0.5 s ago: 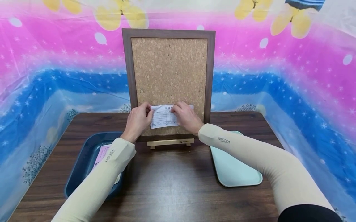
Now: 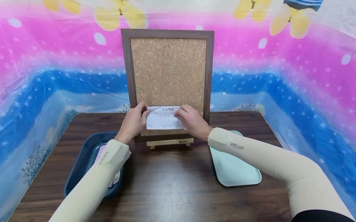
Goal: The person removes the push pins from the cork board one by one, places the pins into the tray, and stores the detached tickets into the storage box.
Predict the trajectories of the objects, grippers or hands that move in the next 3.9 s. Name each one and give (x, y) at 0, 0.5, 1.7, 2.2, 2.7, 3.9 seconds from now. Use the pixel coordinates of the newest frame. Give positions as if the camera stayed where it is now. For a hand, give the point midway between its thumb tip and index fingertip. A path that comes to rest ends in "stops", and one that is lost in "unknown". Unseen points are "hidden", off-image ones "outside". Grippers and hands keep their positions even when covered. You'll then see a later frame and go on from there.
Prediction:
white paper ticket: (167, 118) (164, 117) (131, 121) (106, 131) (96, 145) (108, 161)
small push pin: (175, 115) (184, 112) (199, 113) (213, 118) hidden hidden
left hand: (147, 111) (143, 110) (107, 117) (80, 129) (73, 142) (97, 172)
right hand: (173, 117) (182, 114) (197, 115) (210, 120) (214, 126) (212, 139)

